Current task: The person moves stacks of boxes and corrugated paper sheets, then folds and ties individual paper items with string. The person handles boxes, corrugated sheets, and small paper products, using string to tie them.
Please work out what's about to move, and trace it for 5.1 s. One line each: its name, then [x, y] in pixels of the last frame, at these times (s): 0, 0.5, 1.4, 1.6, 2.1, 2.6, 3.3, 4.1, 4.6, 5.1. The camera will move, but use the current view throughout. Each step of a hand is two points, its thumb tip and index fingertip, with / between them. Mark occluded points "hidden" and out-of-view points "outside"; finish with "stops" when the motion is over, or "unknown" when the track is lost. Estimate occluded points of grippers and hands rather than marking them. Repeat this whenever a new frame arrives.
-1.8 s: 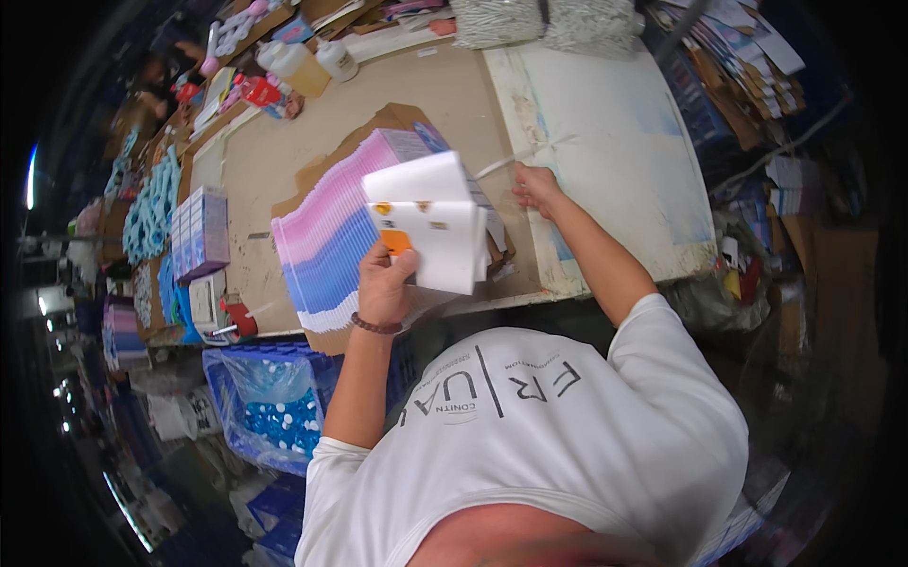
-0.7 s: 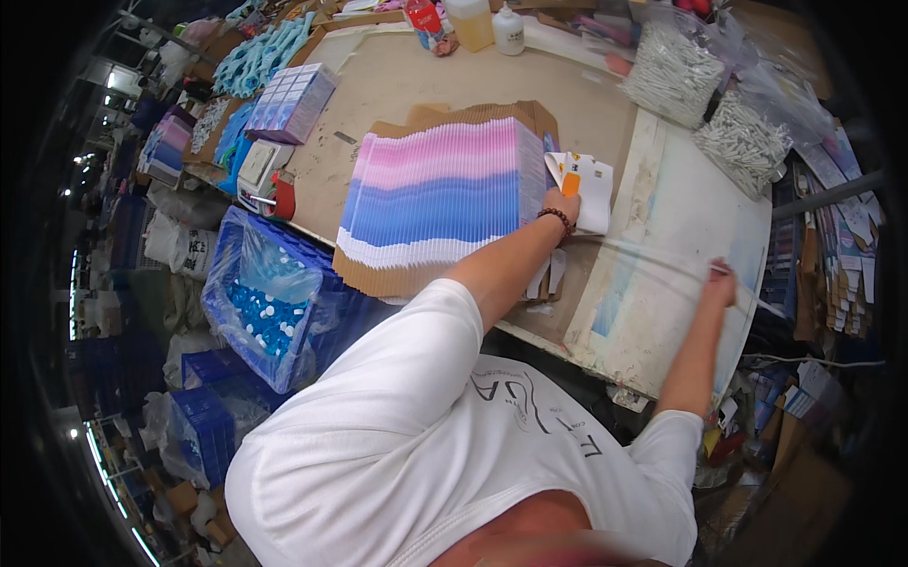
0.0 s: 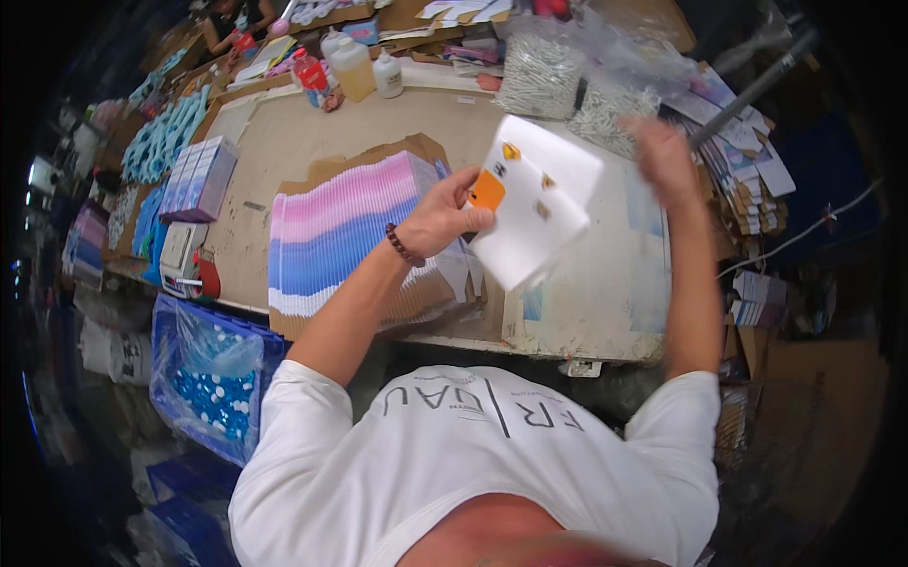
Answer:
folded white sticker sheets with orange and yellow labels: [532, 201] [416, 212] [390, 354] [394, 245] [486, 379] [471, 313] [550, 347] [628, 434] [642, 420] [643, 358]
white plastic string: hidden hidden hidden [411, 341] [457, 395] [501, 442] [611, 463] [638, 448] [649, 413] [668, 401]
left hand: [491, 217]/[497, 176] [377, 231]/[392, 208] [352, 335]/[366, 318] [356, 240]/[361, 227] [437, 362]/[443, 349] [443, 298]/[451, 289] [528, 334]/[536, 324] [610, 428]/[617, 420] [624, 406]/[634, 400] [638, 345]/[641, 337]
right hand: [635, 126]/[619, 125] [481, 239]/[475, 246] [443, 314]/[429, 308] [408, 388]/[406, 393] [466, 392]/[460, 386] [500, 448]/[492, 422] [640, 474]/[637, 460] [624, 441]/[622, 440] [655, 416]/[662, 413] [673, 410]/[668, 406]

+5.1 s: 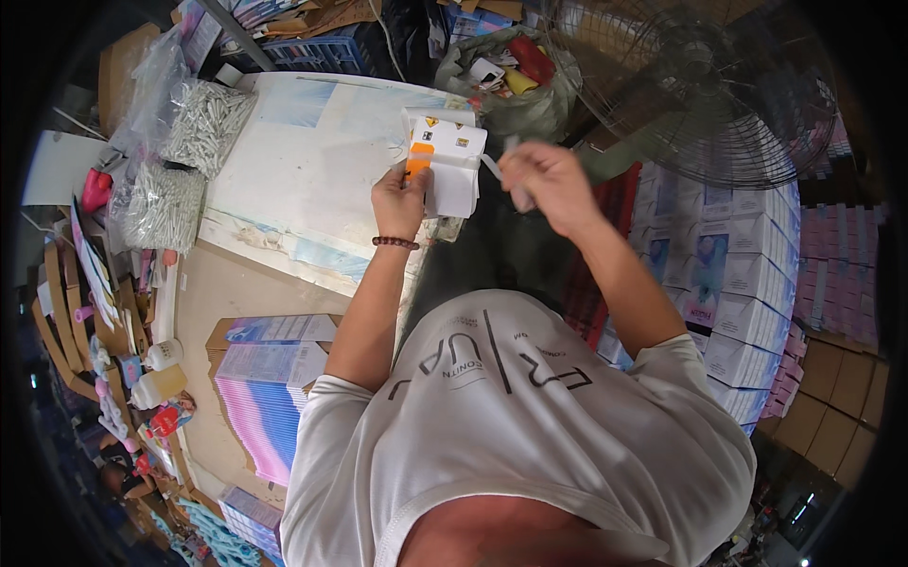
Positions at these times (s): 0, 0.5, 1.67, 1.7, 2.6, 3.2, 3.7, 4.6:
folded white sticker sheets with orange and yellow labels: [445, 163] [468, 152] [509, 260] [510, 258] [502, 78] [527, 38] [526, 75] hidden
white plastic string: [494, 167] [462, 144] [509, 251] [520, 226] hidden hidden hidden hidden
left hand: [424, 171]/[419, 160] [461, 178]/[444, 163] [485, 250]/[482, 245] [479, 246]/[474, 243] [408, 253]/[378, 224] [415, 282]/[384, 241] [420, 277]/[388, 241] [269, 492]/[266, 493]
right hand: [509, 164]/[503, 166] [469, 162]/[474, 162] [456, 117]/[459, 104] [460, 109]/[463, 97] [508, 90]/[508, 98] [537, 52]/[540, 42] [556, 101]/[555, 95] [297, 246]/[294, 232]

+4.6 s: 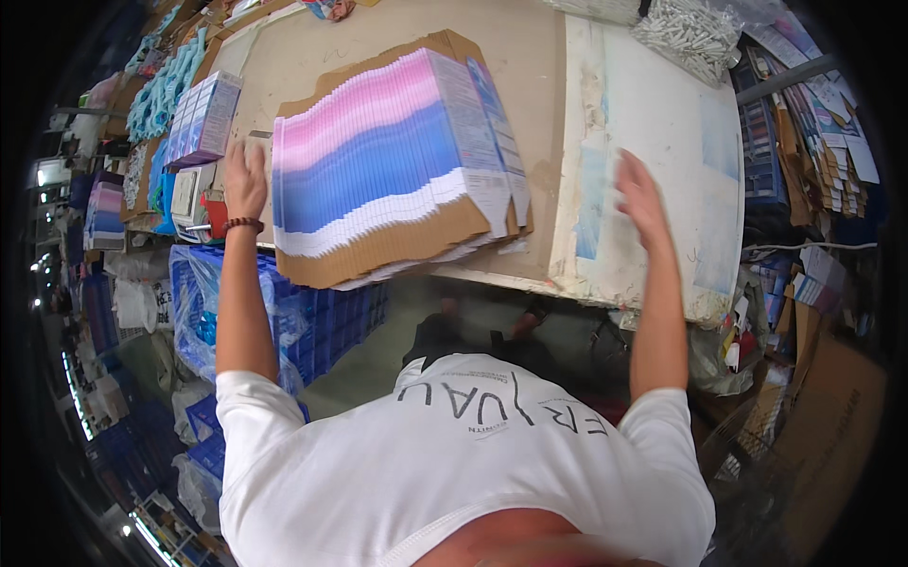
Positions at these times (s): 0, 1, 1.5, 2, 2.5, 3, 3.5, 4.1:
stack of flat pink and blue cardboard boxes: [394, 159] [432, 166] [431, 162] [424, 123] [432, 115] [414, 113] [411, 155] [436, 180]
left hand: [265, 147]/[260, 141] [315, 156]/[331, 149] [344, 164]/[357, 164] [298, 151]/[301, 108] [328, 171]/[327, 143] [329, 172]/[330, 151] [313, 163]/[321, 152] [341, 176]/[354, 174]
right hand: [623, 168]/[624, 154] [516, 125]/[519, 119] [504, 133]/[498, 136] [539, 158]/[539, 104] [545, 190]/[540, 146] [520, 180]/[526, 155] [505, 168]/[518, 112] [520, 176]/[525, 194]

